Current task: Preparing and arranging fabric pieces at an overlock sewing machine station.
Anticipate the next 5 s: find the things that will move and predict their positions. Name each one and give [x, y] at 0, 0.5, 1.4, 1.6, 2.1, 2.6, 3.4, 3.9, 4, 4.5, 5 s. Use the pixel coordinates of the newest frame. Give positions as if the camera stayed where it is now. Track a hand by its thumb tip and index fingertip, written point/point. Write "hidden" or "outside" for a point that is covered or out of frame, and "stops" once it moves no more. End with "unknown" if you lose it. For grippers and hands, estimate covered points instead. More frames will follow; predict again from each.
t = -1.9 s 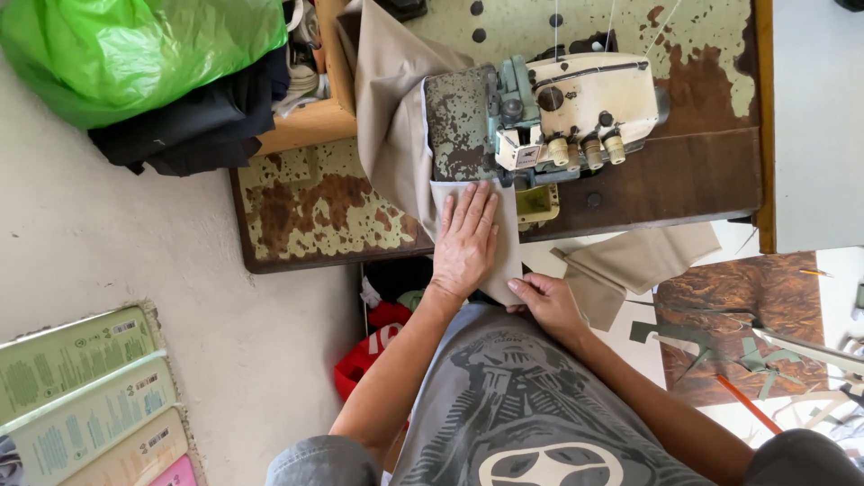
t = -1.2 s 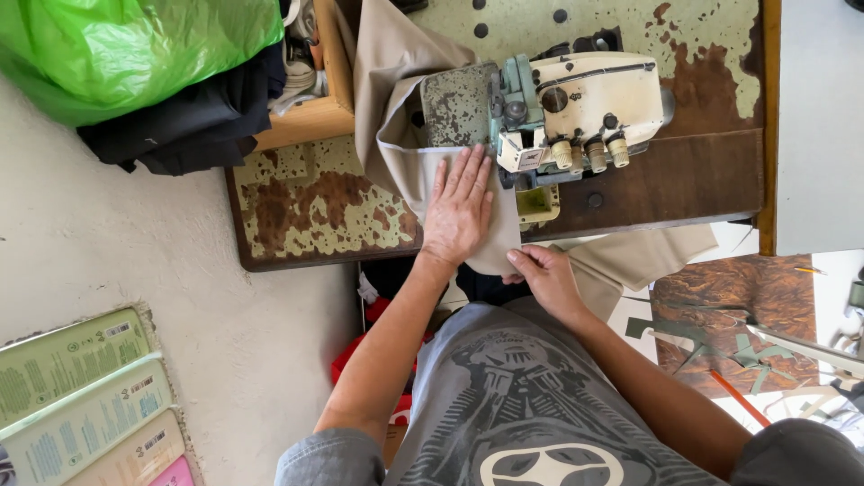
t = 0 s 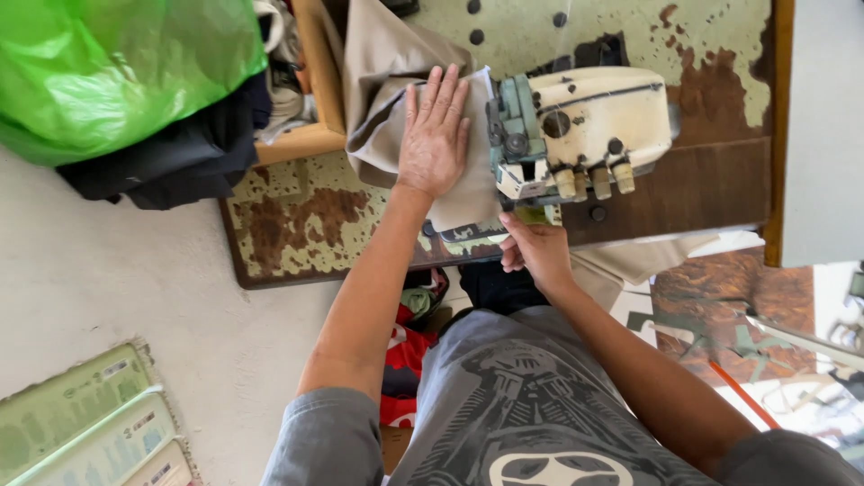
beige fabric piece: [398, 115] [427, 123] [410, 278] [425, 265] [467, 309] [500, 316] [505, 314] [497, 289] [495, 280] [490, 278] [468, 281]
left hand: [469, 119]/[464, 79] [384, 113]/[386, 112] [406, 376]/[399, 359] [409, 332]/[405, 324] [479, 243]/[478, 216] [511, 268]/[508, 230] [506, 261]/[510, 239] [473, 262]/[460, 236] [452, 283]/[451, 261] [487, 298]/[490, 287] [446, 310]/[446, 325]
right hand: [501, 216]/[500, 246] [444, 257]/[453, 239] [454, 268]/[457, 257] [459, 279]/[460, 272] [478, 314]/[475, 314] [512, 321]/[526, 335] [509, 310]/[525, 336] [510, 299]/[517, 322] [516, 299]/[522, 322] [509, 321]/[516, 343] [522, 315]/[525, 324]

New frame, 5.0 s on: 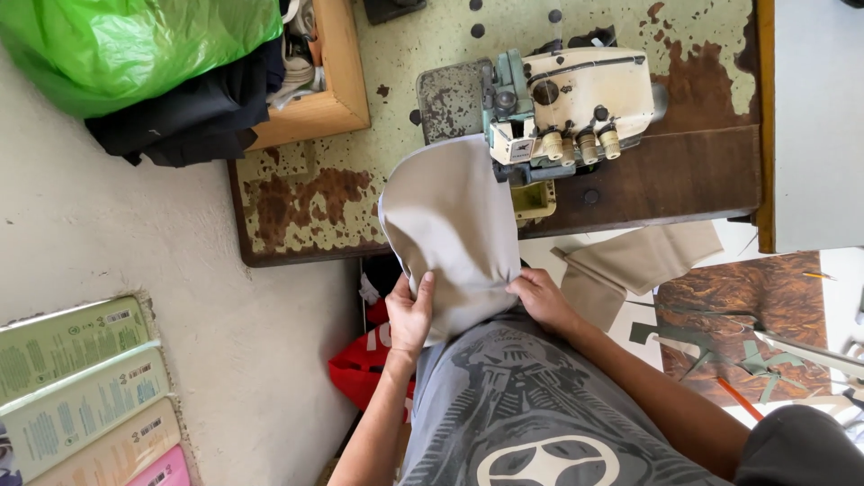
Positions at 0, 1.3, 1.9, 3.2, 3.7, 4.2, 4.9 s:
beige fabric piece: [456, 246] [443, 189] [444, 199] [435, 160] [449, 190] [447, 184] [441, 149]
left hand: [432, 266]/[432, 282] [437, 248]/[415, 245] [386, 244]/[393, 263] [424, 221]/[393, 210] [434, 281]/[424, 279] [426, 247]/[417, 263] [418, 176]/[408, 191]
right hand: [511, 286]/[513, 295] [509, 247]/[504, 251] [505, 297]/[513, 310] [500, 238]/[497, 243] [500, 280]/[506, 297] [500, 270]/[511, 288] [489, 232]/[495, 254]

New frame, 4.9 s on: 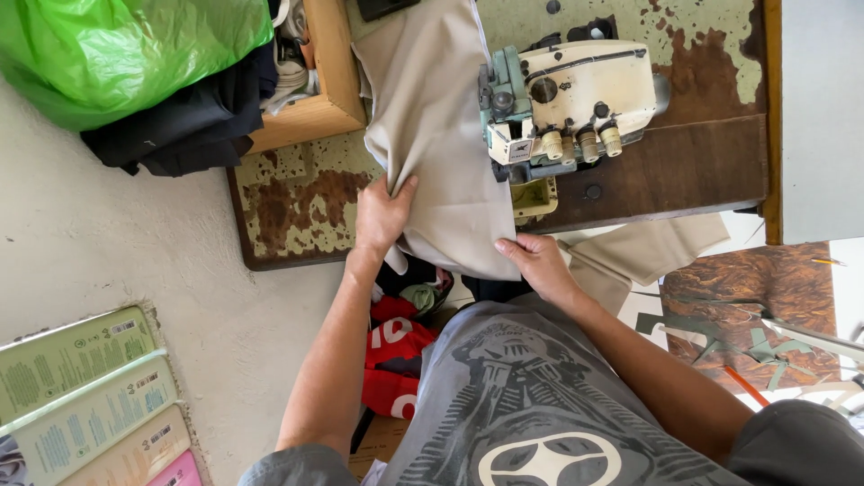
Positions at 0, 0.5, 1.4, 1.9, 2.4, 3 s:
beige fabric piece: [440, 151] [428, 139] [427, 125] [430, 121] [433, 110] [422, 91]
left hand: [418, 179]/[409, 194] [431, 238]/[373, 216] [492, 217]/[488, 181] [496, 223]/[487, 188] [493, 199]/[485, 159] [487, 156]/[477, 114]
right hand: [492, 235]/[498, 257] [503, 236]/[504, 253] [499, 241]/[503, 264] [499, 231]/[500, 254] [505, 227]/[499, 239] [504, 204]/[494, 219]

